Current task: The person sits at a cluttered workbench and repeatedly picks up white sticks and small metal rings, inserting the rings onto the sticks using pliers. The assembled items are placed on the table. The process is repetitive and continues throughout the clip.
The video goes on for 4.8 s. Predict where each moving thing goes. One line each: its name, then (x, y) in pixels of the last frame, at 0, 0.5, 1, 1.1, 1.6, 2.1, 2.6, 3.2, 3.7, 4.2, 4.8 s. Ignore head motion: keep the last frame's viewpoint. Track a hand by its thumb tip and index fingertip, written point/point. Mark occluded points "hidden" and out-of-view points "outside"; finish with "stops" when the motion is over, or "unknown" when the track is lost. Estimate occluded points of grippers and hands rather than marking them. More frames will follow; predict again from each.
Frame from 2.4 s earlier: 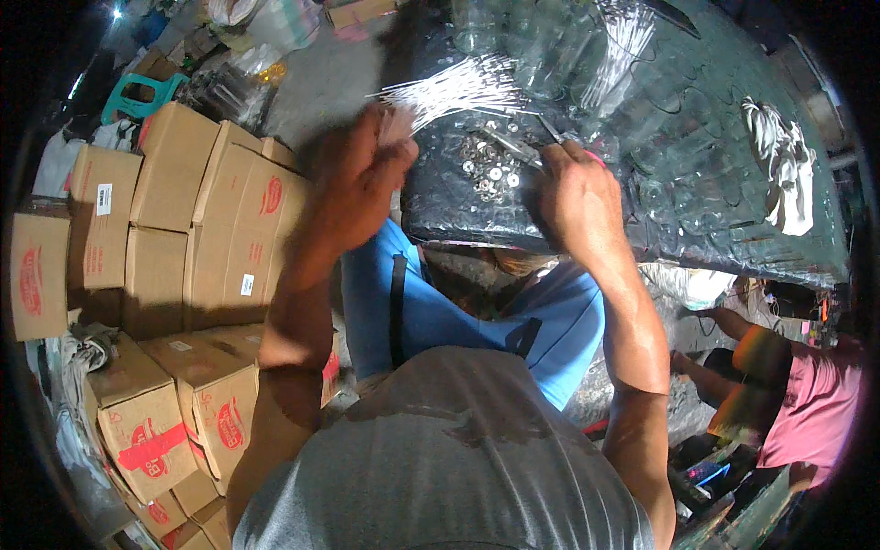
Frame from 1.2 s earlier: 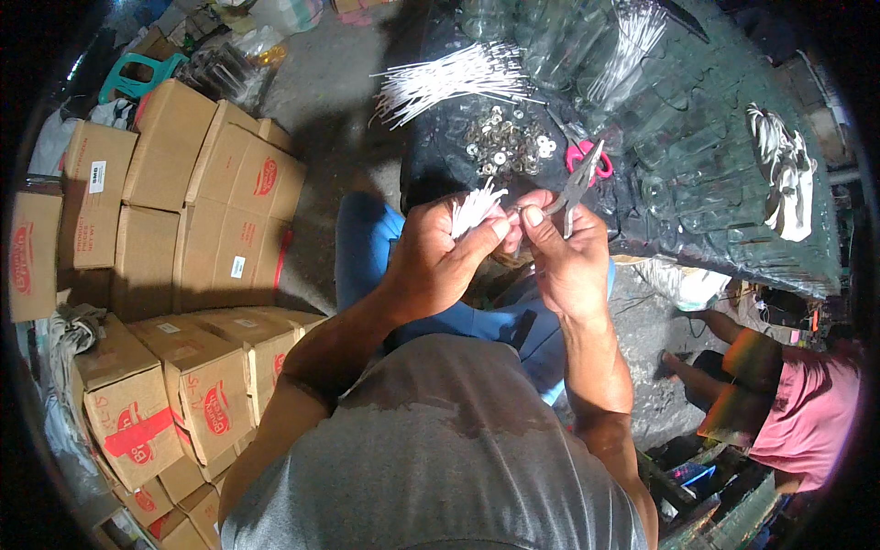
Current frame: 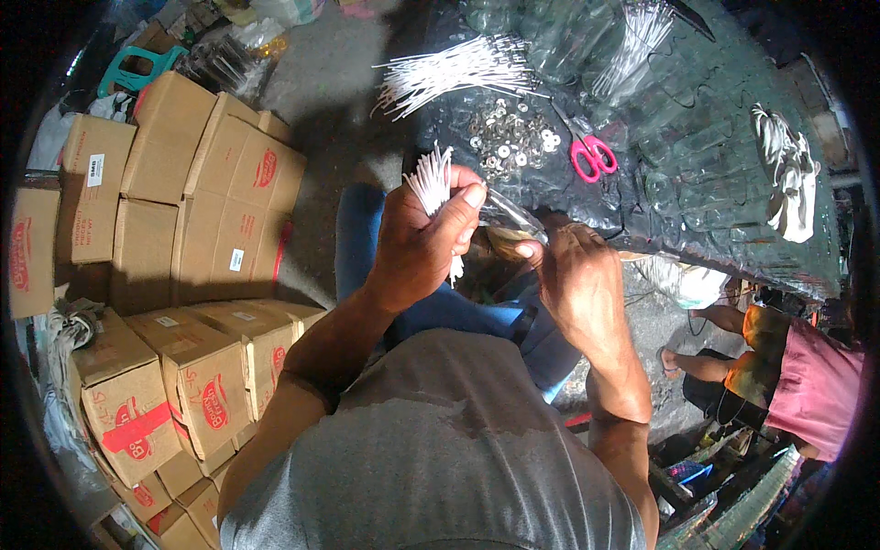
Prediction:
metal pliers: (516, 216) (514, 214) (537, 216) (556, 203) (538, 123) (554, 127) (555, 152) (587, 174) (585, 176) (562, 202) (527, 214)
bundle of white sticks: (433, 188) (440, 194) (447, 211) (418, 206) (421, 49) (456, 154) (466, 181) (481, 193) (477, 193) (469, 193) (452, 194)
small metal ring: hidden hidden hidden hidden hidden hidden hidden (534, 186) (530, 185) (515, 186) (498, 187)
left hand: (478, 191)/(481, 192) (482, 201)/(486, 199) (462, 218)/(461, 210) (432, 211)/(432, 201) (432, 60)/(414, 47) (469, 166)/(485, 179) (493, 195)/(499, 195) (516, 207)/(520, 206) (515, 205)/(521, 213) (505, 204)/(509, 207) (494, 195)/(501, 204)
right hand: (521, 246)/(554, 253) (510, 244)/(546, 246) (530, 236)/(557, 231) (553, 225)/(576, 219) (567, 147)/(567, 131) (581, 160)/(585, 150) (581, 181)/(581, 172) (546, 187)/(539, 186) (539, 189)/(534, 189) (525, 199)/(536, 186) (529, 246)/(559, 249)

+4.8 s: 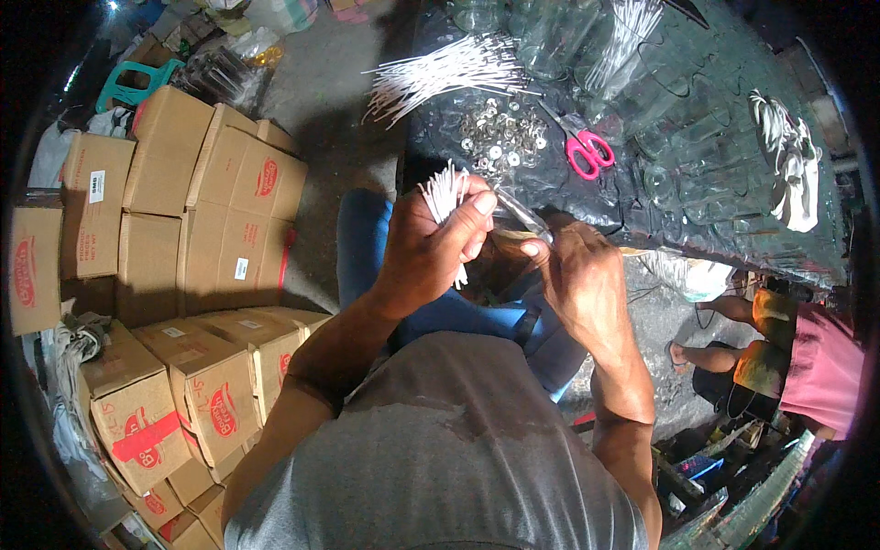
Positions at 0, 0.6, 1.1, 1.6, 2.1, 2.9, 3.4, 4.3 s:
metal pliers: (523, 214) (526, 223) (585, 192) (524, 130) (587, 135) (567, 171) (548, 192) (519, 196)
bundle of white sticks: (444, 198) (455, 206) (409, 224) (390, 77) (446, 179) (457, 188) (448, 186) (432, 183)
small metal ring: (491, 188) (533, 176) (564, 167) hidden hidden hidden hidden hidden
small metal ring: hidden hidden hidden hidden hidden (514, 185) (502, 188) (481, 175)
left hand: (486, 197)/(494, 206) (495, 210)/(498, 210) (426, 220)/(426, 214) (410, 87)/(402, 86) (473, 196)/(483, 199) (492, 209)/(505, 212) (488, 197)/(496, 201) (478, 186)/(484, 188)
right hand: (525, 247)/(556, 249) (512, 253)/(550, 242) (570, 209)/(594, 212) (566, 159)/(556, 137) (550, 164)/(556, 156) (518, 193)/(513, 184) (510, 196)/(513, 181) (522, 222)/(556, 220)

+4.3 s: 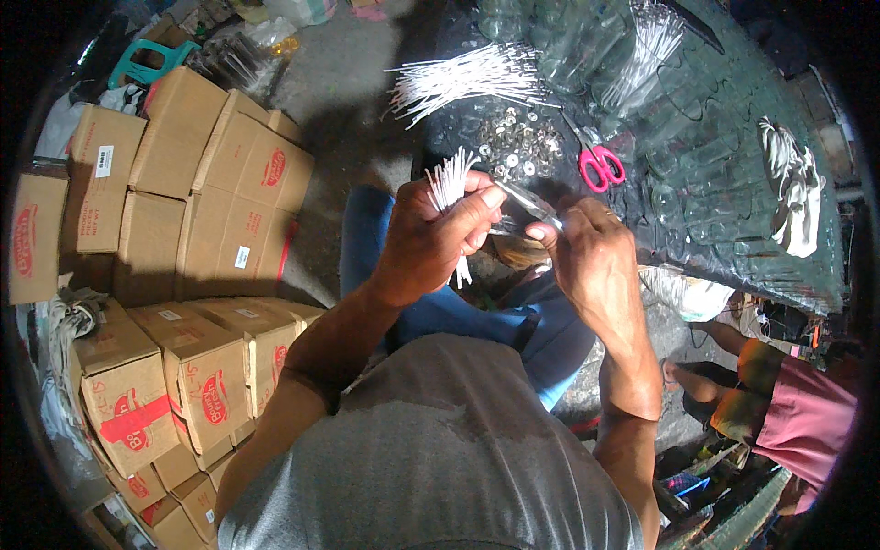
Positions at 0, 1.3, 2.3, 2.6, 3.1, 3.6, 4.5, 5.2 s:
metal pliers: (531, 205) (548, 144) (567, 187) (552, 197) (622, 208) (678, 215) (634, 275) (558, 271)
bundle of white sticks: (448, 186) (413, 95) (490, 187) (488, 187) (490, 197) (463, 234) (408, 202) (448, 239)
white stick: hidden hidden (522, 189) (522, 188) (531, 198) (553, 223) (500, 240) (501, 243)
left hand: (493, 192)/(499, 195) (432, 115)/(419, 109) (508, 198)/(511, 203) (515, 197)/(516, 197) (516, 209)/(513, 205) (481, 246)/(479, 247) (451, 205)/(454, 190) (496, 256)/(496, 244)
right hand: (533, 230)/(565, 230) (562, 172)/(569, 157) (545, 205)/(549, 206) (527, 209)/(532, 202) (560, 199)/(562, 189) (627, 190)/(638, 180) (588, 261)/(592, 256) (511, 266)/(513, 265)

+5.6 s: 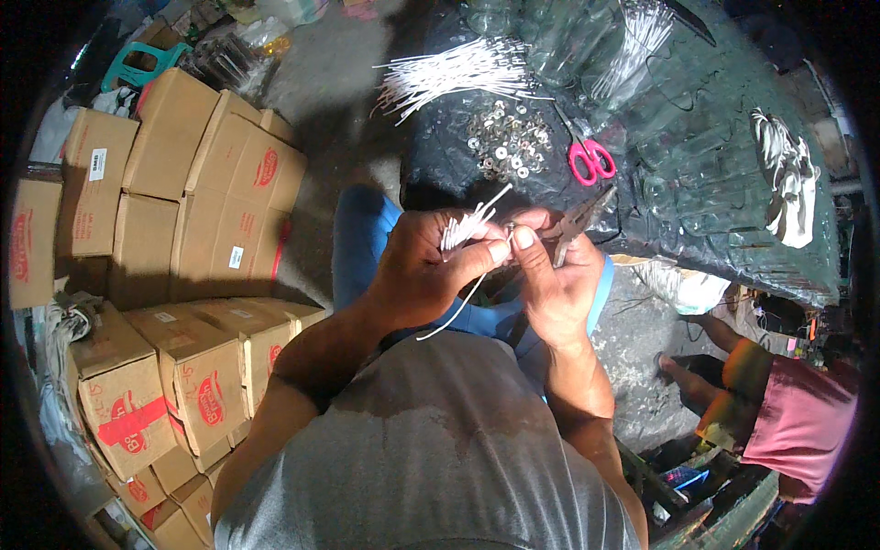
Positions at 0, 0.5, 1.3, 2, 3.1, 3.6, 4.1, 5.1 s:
metal pliers: (572, 225) (565, 227) (507, 251) (507, 250) (538, 147) (540, 159) (555, 156) (561, 193)
bundle of white sticks: (462, 231) (457, 220) (432, 208) (449, 231) (444, 88) (459, 179) (470, 196) (476, 228)
white stick: (465, 301) (459, 297) (437, 285) (415, 310) hidden hidden hidden hidden
small metal ring: (510, 227) (505, 229) (476, 220) hidden hidden hidden hidden hidden
left hand: (497, 247)/(501, 251) (490, 240)/(492, 252) (466, 229)/(479, 210) (465, 235)/(475, 223) (461, 100)/(462, 106) (475, 186)/(488, 191) (491, 198)/(502, 200) (494, 238)/(498, 241)
right hand: (518, 232)/(516, 225) (510, 235)/(509, 231) (511, 277)/(531, 273) (497, 274)/(521, 254) (557, 178)/(563, 157) (559, 183)/(565, 169) (570, 191)/(572, 169) (534, 216)/(541, 213)

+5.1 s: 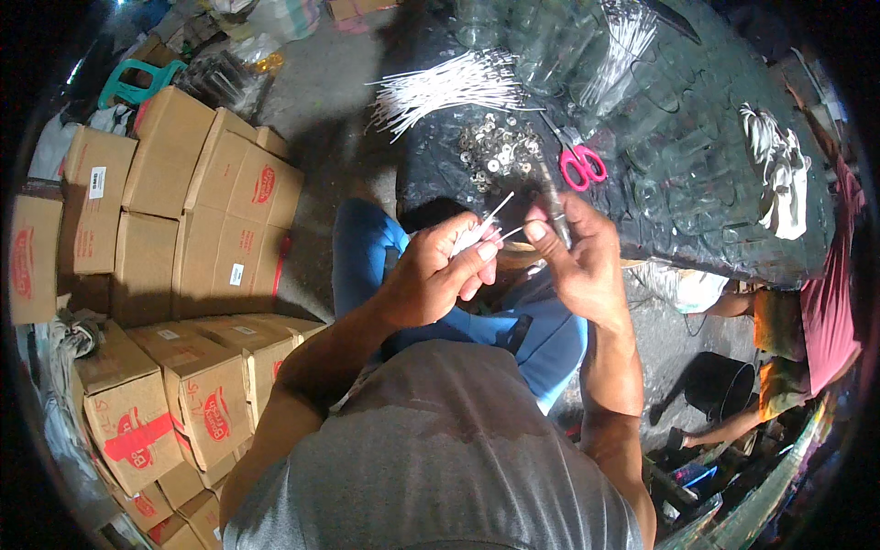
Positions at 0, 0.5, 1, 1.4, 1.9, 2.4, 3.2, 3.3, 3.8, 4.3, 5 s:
metal pliers: (553, 201) (575, 227) (553, 233) (568, 216) (558, 222) (555, 228) (572, 226) (559, 231) (490, 282) (499, 280) (491, 304)
bundle of white sticks: (472, 239) (354, 259) (484, 251) (469, 236) (468, 237) (465, 237) (457, 240) (434, 219) (353, 177) (297, 190) (461, 274)
white stick: (513, 232) (500, 241) (476, 277) (456, 306) (460, 299) (461, 299) (457, 308) (457, 290) (419, 230) (409, 232) hidden
small metal ring: hidden hidden hidden (522, 230) (508, 237) (506, 234) (517, 238) (512, 246) hidden hidden hidden
left hand: (490, 248)/(493, 250) (390, 259)/(391, 250) (515, 260)/(516, 256) (501, 242)/(504, 243) (498, 244)/(509, 248) (496, 246)/(508, 248) (485, 241)/(492, 243) (468, 219)/(477, 220) (387, 155)/(402, 156) (340, 165)/(343, 159) (477, 286)/(479, 273)
right hand: (527, 225)/(535, 221) (546, 238)/(556, 234) (524, 247)/(535, 245) (524, 236)/(521, 225) (514, 243)/(512, 235) (512, 244)/(512, 236) (524, 238)/(525, 232) (517, 246)/(515, 241) (447, 306)/(455, 294) (463, 284)/(470, 280) (523, 305)/(513, 285)

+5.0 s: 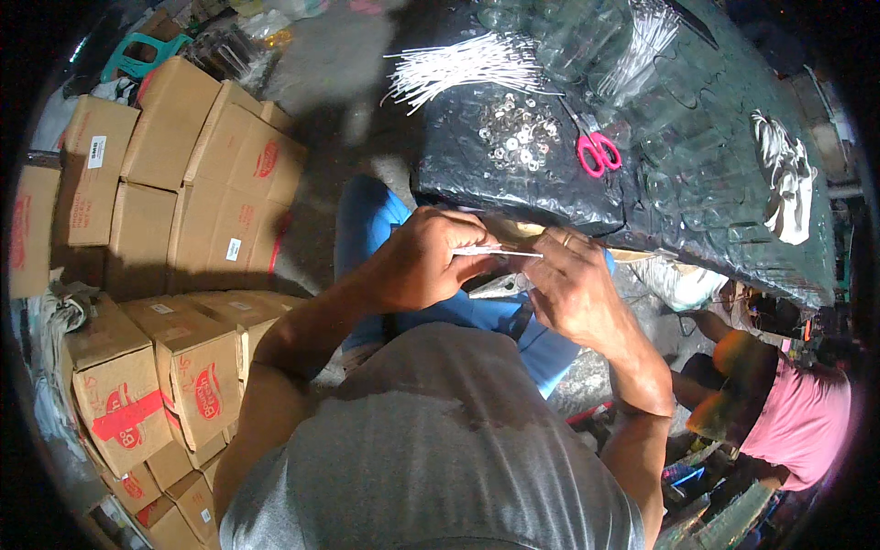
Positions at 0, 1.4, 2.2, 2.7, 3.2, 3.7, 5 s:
metal pliers: (503, 283) (571, 219) (561, 225) (559, 238) (582, 245) (538, 260) (573, 239)
bundle of white sticks: (474, 250) (457, 226) (457, 224) (455, 220) (439, 218) (442, 218) (416, 242)
white stick: hidden (464, 287) (456, 283) (458, 284) (453, 276) (449, 273) (503, 227)
small metal ring: hidden (517, 221) (508, 221) (508, 225) (493, 220) (487, 217) (556, 212)
left hand: (490, 263)/(492, 251) (502, 239)/(506, 242) (496, 237)/(502, 244) (492, 237)/(496, 246) (486, 231)/(487, 210) (482, 231)/(490, 208) (444, 247)/(445, 233)
right hand: (534, 287)/(526, 265) (522, 229)/(519, 223) (518, 228)/(514, 222) (514, 231)/(515, 225) (558, 254)/(542, 233) (534, 277)/(551, 288) (557, 250)/(567, 236)

